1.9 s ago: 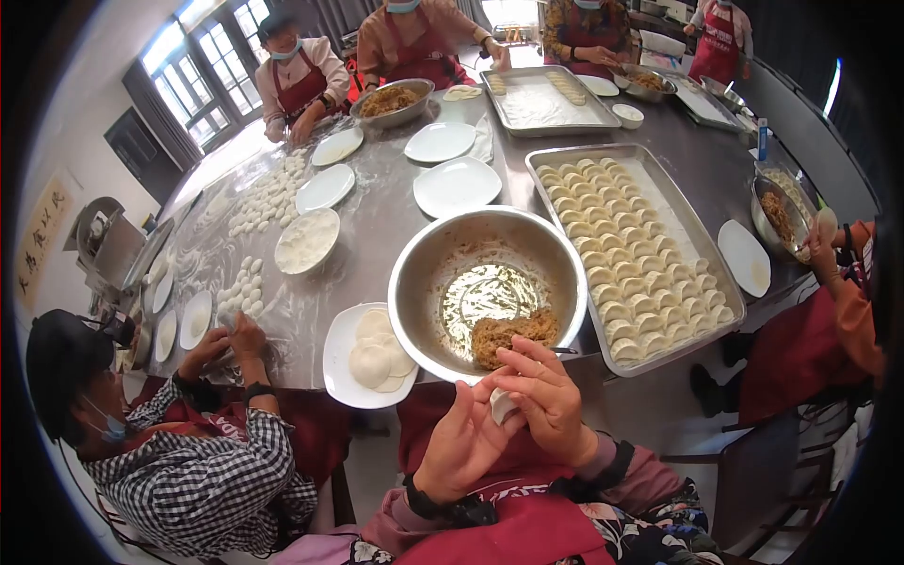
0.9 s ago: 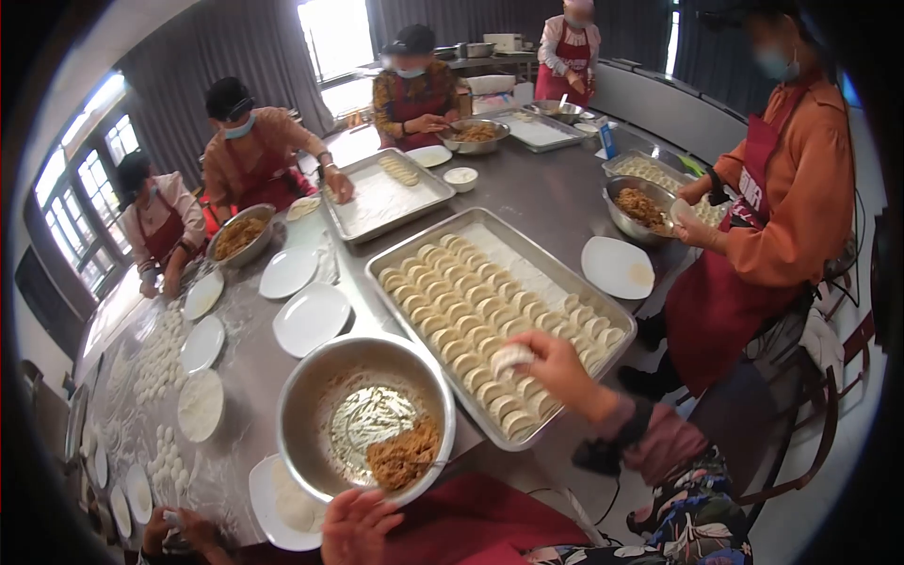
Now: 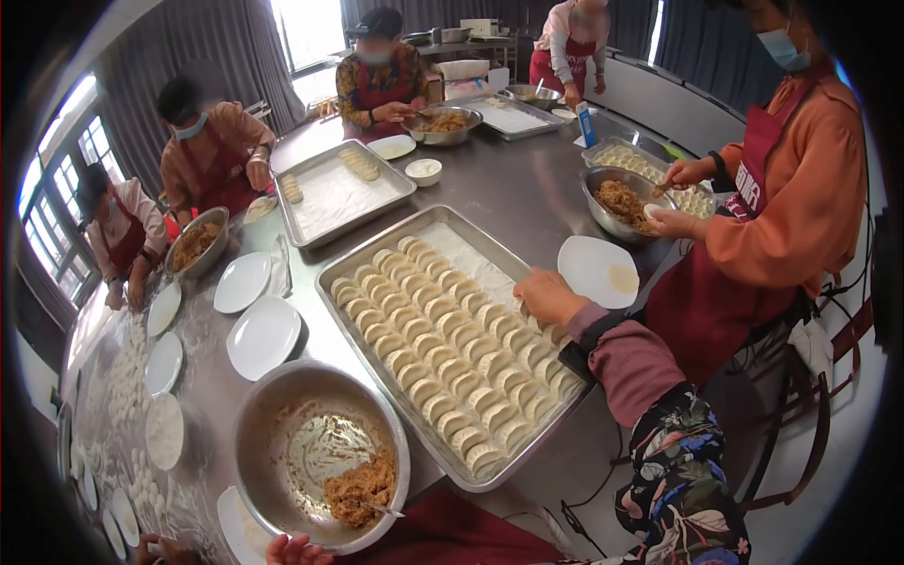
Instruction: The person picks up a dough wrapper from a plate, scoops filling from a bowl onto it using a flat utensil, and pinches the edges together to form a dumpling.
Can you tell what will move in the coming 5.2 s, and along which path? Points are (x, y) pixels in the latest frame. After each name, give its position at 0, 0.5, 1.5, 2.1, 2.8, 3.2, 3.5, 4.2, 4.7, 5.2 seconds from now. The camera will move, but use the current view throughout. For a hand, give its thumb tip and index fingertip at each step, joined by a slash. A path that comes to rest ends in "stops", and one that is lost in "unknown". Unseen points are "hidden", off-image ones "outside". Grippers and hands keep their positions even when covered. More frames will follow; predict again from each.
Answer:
round dough wrapper: hidden hidden hidden (261, 532) (255, 551) (259, 562) (253, 563) (266, 563) (282, 556) (299, 540)
flat metal filling spatula: (387, 511) (387, 511) (387, 511) (360, 520) (357, 516) (351, 522) (364, 483) (385, 487) (395, 480) (325, 539)
left hand: outside/(281, 536) outside/(273, 538) (232, 542)/(221, 531) (252, 535)/(244, 527) (238, 555)/(236, 553) outside/(244, 548) outside/(243, 554) outside/(253, 553) outside/(268, 543) (258, 558)/(292, 517)
right hand: (529, 305)/(521, 298) (529, 302)/(518, 296) (519, 308)/(505, 301) (378, 531)/(358, 523) (363, 527)/(352, 507) (360, 534)/(349, 528) (372, 486)/(371, 482) (391, 484)/(388, 479) (413, 461)/(407, 465) (373, 553)/(358, 544)

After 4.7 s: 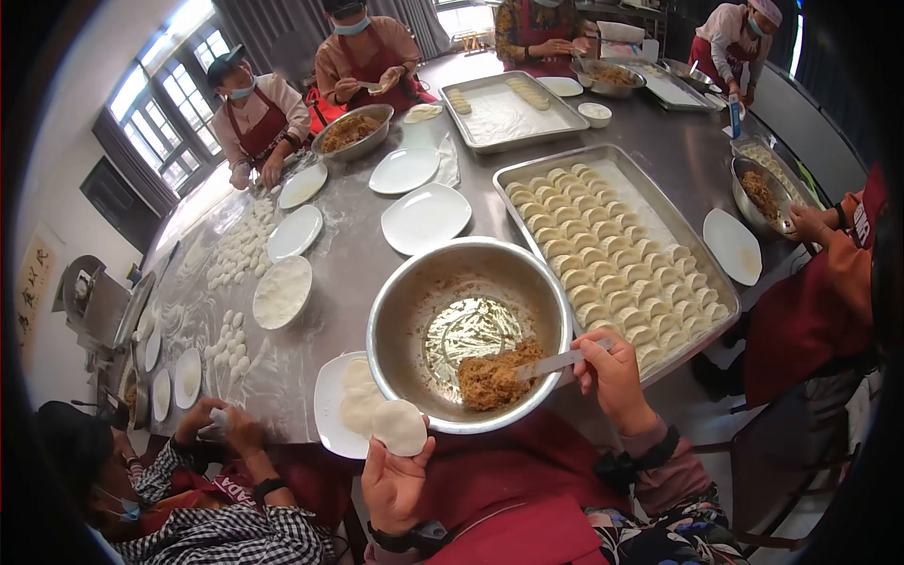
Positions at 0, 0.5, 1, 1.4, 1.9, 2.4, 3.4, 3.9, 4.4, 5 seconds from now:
round dough wrapper: (398, 427) (447, 403) (418, 407) (381, 418) (387, 424) (392, 425) (434, 421) (417, 422) (423, 430) (408, 426)
flat metal filling spatula: (554, 363) (496, 395) (466, 437) (542, 360) (546, 350) (556, 357) (491, 417) (466, 447) (483, 423) (466, 437)
left hand: (367, 441)/(386, 411) (394, 416)/(441, 380) (364, 423)/(412, 385) (334, 438)/(368, 399) (343, 441)/(370, 406) (349, 441)/(375, 407) (375, 432)/(428, 396) (360, 438)/(408, 398) (367, 449)/(418, 403) (350, 444)/(400, 402)
right hand: (584, 342)/(574, 347) (553, 412)/(543, 399) (503, 477)/(481, 467) (570, 372)/(564, 365) (571, 350)/(564, 345) (576, 344)/(566, 346) (536, 446)/(524, 438) (504, 488)/(483, 486) (537, 412)/(520, 412) (516, 483)/(491, 478)

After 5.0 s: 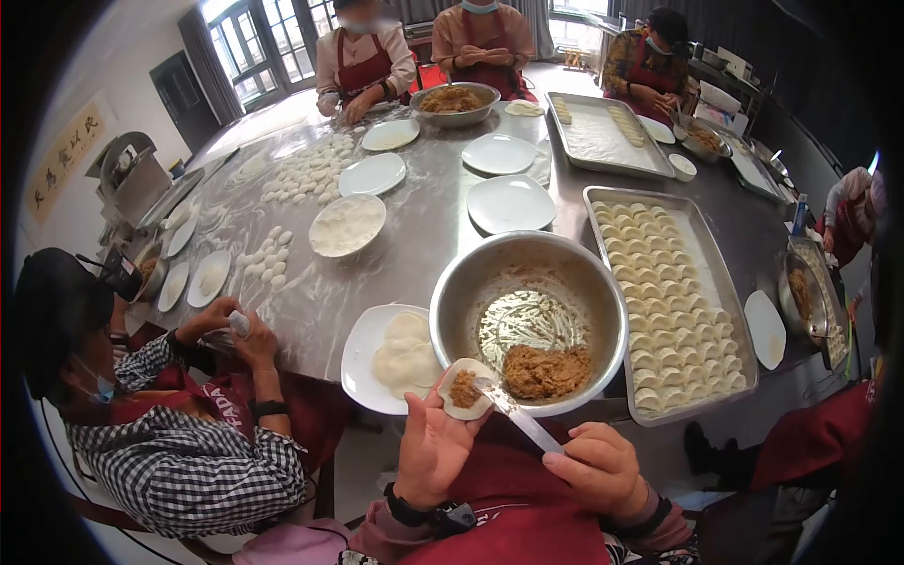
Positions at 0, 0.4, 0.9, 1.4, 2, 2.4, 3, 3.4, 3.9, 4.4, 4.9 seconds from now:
round dough wrapper: (466, 390) (465, 390) (453, 409) (512, 427) (515, 434) (518, 428) (533, 425) stops
flat metal filling spatula: (518, 415) (532, 407) (586, 386) (596, 382) stops
left hand: (405, 392)/(461, 364) (408, 391)/(456, 367) (395, 405)/(440, 385) (464, 409)/(510, 399) (522, 454)/(523, 414) (509, 444)/(512, 408) (531, 443)/(526, 404) (534, 443)/(533, 410) (528, 439)/(523, 406) (539, 445)/(537, 409) (536, 438)/(531, 409)
right hand: (560, 470)/(548, 457) (571, 456)/(564, 444) (607, 393)/(606, 389) (555, 453)/(559, 441) (532, 432)/(540, 427) (562, 426)/(563, 412) (553, 436)/(563, 420) (555, 435)/(564, 422) (551, 437)/(560, 413) (557, 436)/(565, 430) (549, 439)/(562, 413)

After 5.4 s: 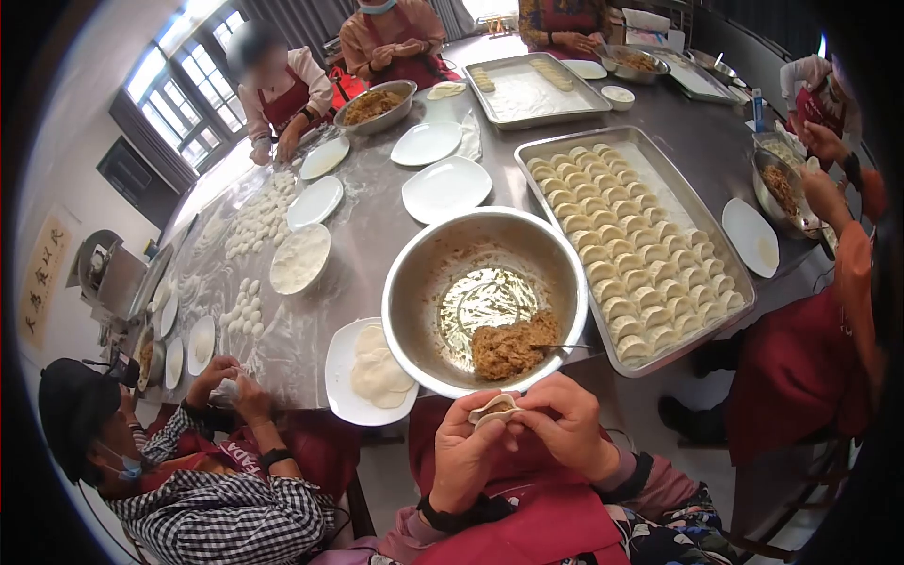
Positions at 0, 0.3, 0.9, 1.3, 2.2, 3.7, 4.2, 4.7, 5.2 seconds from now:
round dough wrapper: (494, 411) (501, 411) (496, 411) (501, 422) (501, 424) (508, 411) (518, 418) (515, 408) (512, 414)
left hand: (496, 422)/(496, 394) (502, 426)/(506, 401) (493, 415)/(498, 391) (513, 431)/(512, 404) (511, 430)/(514, 402) (504, 419)/(498, 382) (524, 429)/(524, 394) (516, 417)/(511, 381) (515, 422)/(505, 384)

